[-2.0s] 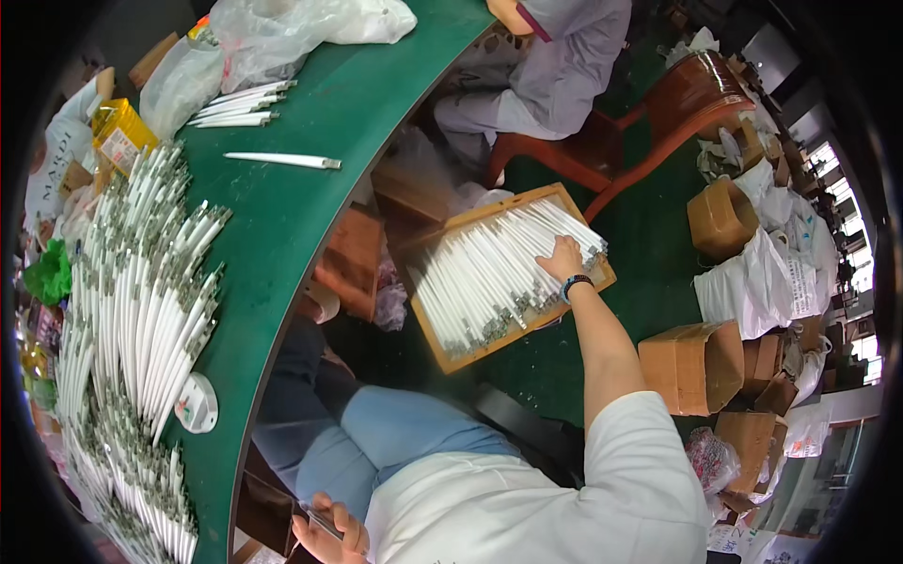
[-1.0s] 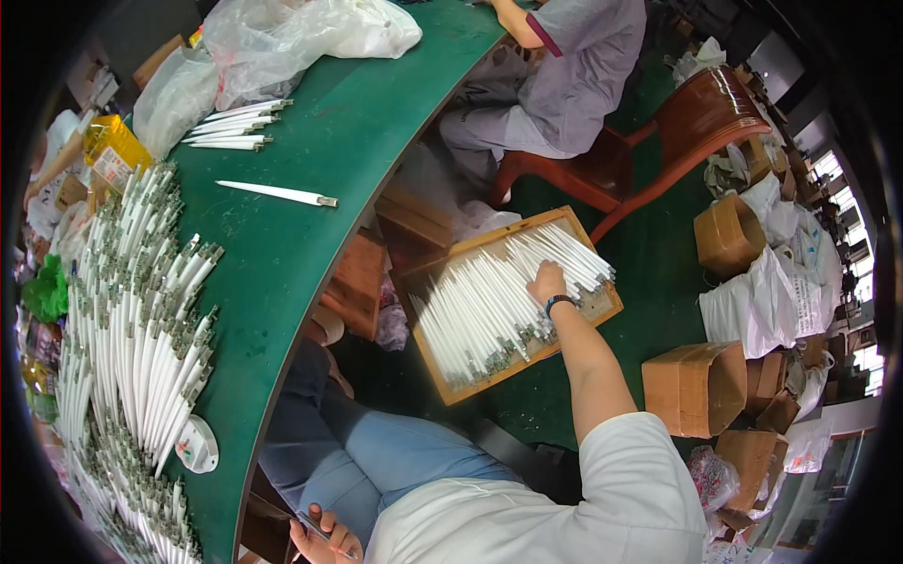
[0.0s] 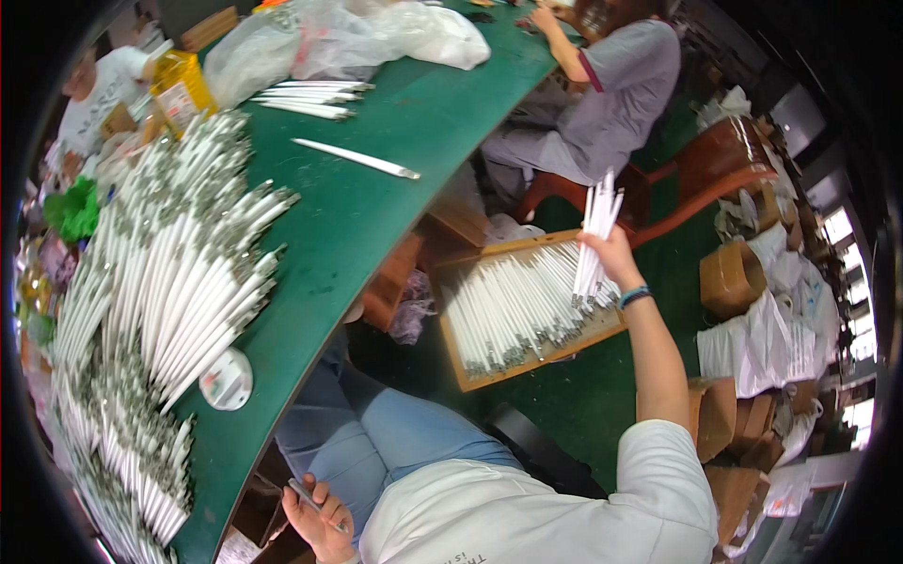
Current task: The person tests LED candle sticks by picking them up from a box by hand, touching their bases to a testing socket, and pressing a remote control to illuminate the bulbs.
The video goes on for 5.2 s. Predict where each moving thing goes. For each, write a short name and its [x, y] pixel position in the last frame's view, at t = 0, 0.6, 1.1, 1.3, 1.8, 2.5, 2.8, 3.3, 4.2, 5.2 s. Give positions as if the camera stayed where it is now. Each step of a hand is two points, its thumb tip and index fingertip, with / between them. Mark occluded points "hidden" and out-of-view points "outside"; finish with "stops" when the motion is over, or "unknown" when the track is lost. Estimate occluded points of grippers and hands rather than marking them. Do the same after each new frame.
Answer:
bunch of white LED candle sticks: [597, 240] [332, 175] [333, 185] [341, 195] [338, 190] [344, 180] [359, 173] [309, 212] [186, 352] [195, 323]
small remote control: [306, 496] [331, 521] [340, 510] [351, 509] [351, 504] [352, 503] [354, 506] [352, 510] [353, 522] [360, 518]
left hand: [282, 491]/[305, 478] [300, 509]/[322, 498] [310, 494]/[336, 483] [326, 492]/[354, 482] [328, 485]/[358, 479] [330, 483]/[358, 475] [332, 486]/[359, 480] [325, 491]/[354, 484] [342, 501]/[355, 504] [329, 489]/[352, 497]
right hand: [584, 236]/[585, 227] [301, 208]/[298, 181] [306, 232]/[303, 215] [313, 235]/[314, 220] [312, 225]/[307, 206] [318, 215]/[316, 192] [331, 203]/[332, 185] [281, 261]/[276, 241] [188, 388]/[180, 370] [186, 310]/[185, 312]

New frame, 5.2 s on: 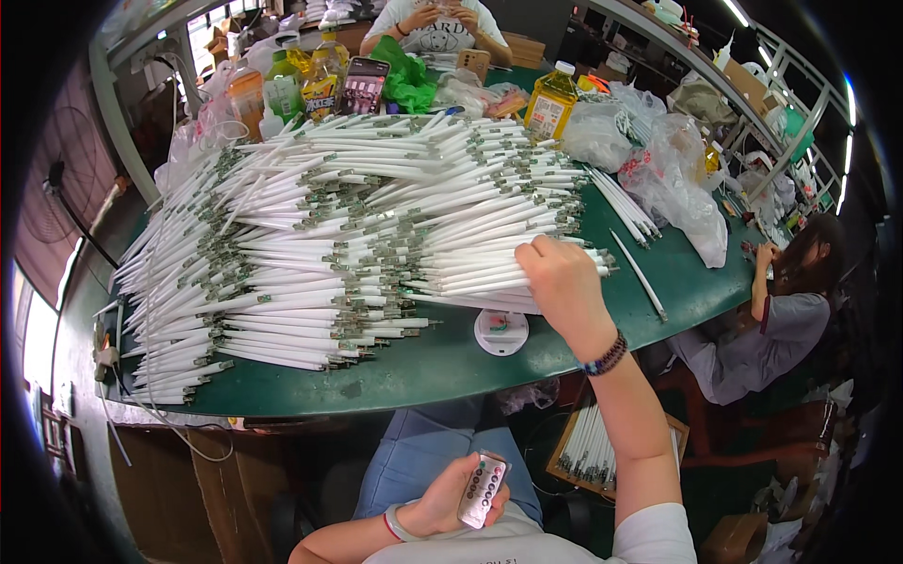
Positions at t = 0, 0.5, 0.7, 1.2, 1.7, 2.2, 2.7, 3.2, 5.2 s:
bunch of white LED candle sticks: [533, 279] [613, 264] [611, 282] [541, 291] [541, 286] [524, 278] [601, 251] [546, 286] [610, 272]
right hand: [534, 266]/[535, 267] [562, 280]/[564, 265] [563, 297]/[564, 280] [529, 307]/[520, 296] [532, 304]/[524, 291] [528, 268]/[527, 265] [551, 280]/[554, 267] [527, 307]/[521, 293] [562, 286]/[570, 288]

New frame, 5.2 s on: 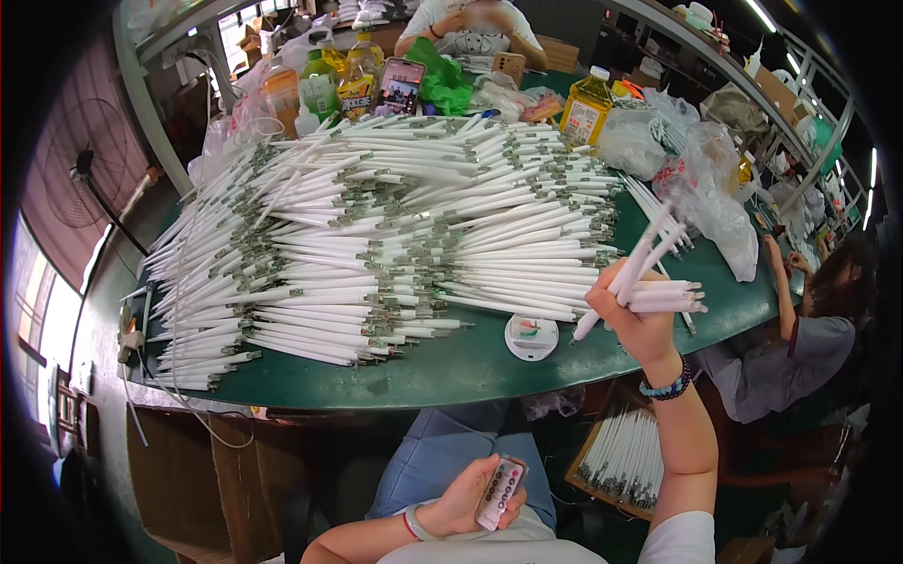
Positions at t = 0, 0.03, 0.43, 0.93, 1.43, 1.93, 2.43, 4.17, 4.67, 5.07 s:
bunch of white LED candle sticks: [642, 282] [646, 283] [671, 311] [683, 282] [680, 309] [648, 312] [645, 312] hidden [635, 317] [634, 317]
right hand: [594, 294]/[602, 296] [595, 295]/[603, 295] [635, 309]/[639, 306] [652, 287]/[655, 286] [644, 315]/[649, 307] [603, 330]/[607, 318] [606, 327]/[604, 316] unknown

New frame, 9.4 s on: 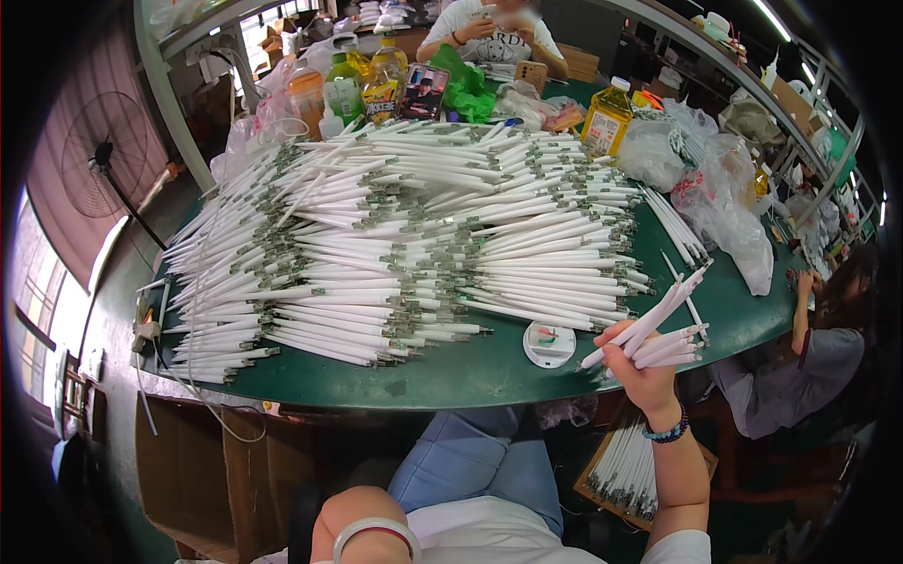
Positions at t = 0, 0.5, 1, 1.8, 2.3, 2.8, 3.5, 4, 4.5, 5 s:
bunch of white LED candle sticks: [649, 333] [649, 334] [647, 331] [652, 333] [651, 336] [648, 336] [612, 308] [573, 310] stops
right hand: [609, 348]/[606, 339] [608, 351]/[605, 340] [608, 351]/[605, 340] [611, 347]/[609, 337] [611, 353]/[608, 340] [610, 352]/[609, 340] [585, 325]/[581, 315] [564, 341]/[564, 307] [566, 336]/[564, 308] [568, 329]/[563, 314]

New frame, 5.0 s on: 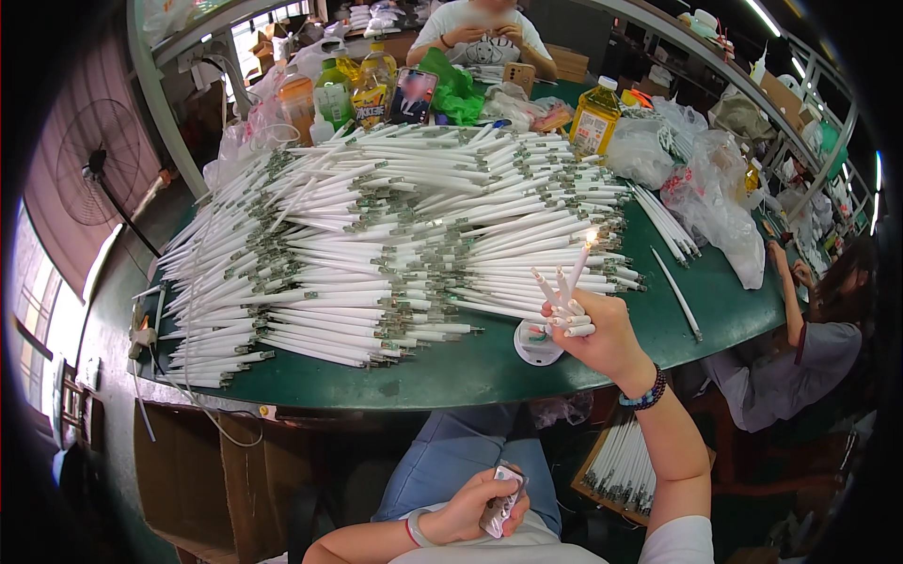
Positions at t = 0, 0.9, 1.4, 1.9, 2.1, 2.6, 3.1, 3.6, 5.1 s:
bunch of white LED candle sticks: [566, 305] [570, 251] [633, 290] [582, 310] [574, 308] [562, 309] [564, 309] [564, 308] [626, 287]
left hand: [514, 482]/[516, 489] [500, 470]/[516, 478] [505, 466]/[516, 483] [512, 474]/[523, 480] [513, 473]/[520, 482] [512, 474]/[513, 487] [506, 468]/[517, 473] [513, 474]/[514, 479] [498, 460]/[507, 480]
right hand: [558, 325]/[553, 309] [581, 272]/[579, 259] [590, 307]/[586, 294] [568, 317]/[572, 309] [561, 324]/[563, 311] [556, 335]/[557, 303] [556, 325]/[561, 310] [558, 333]/[559, 304] [583, 318]/[584, 307]

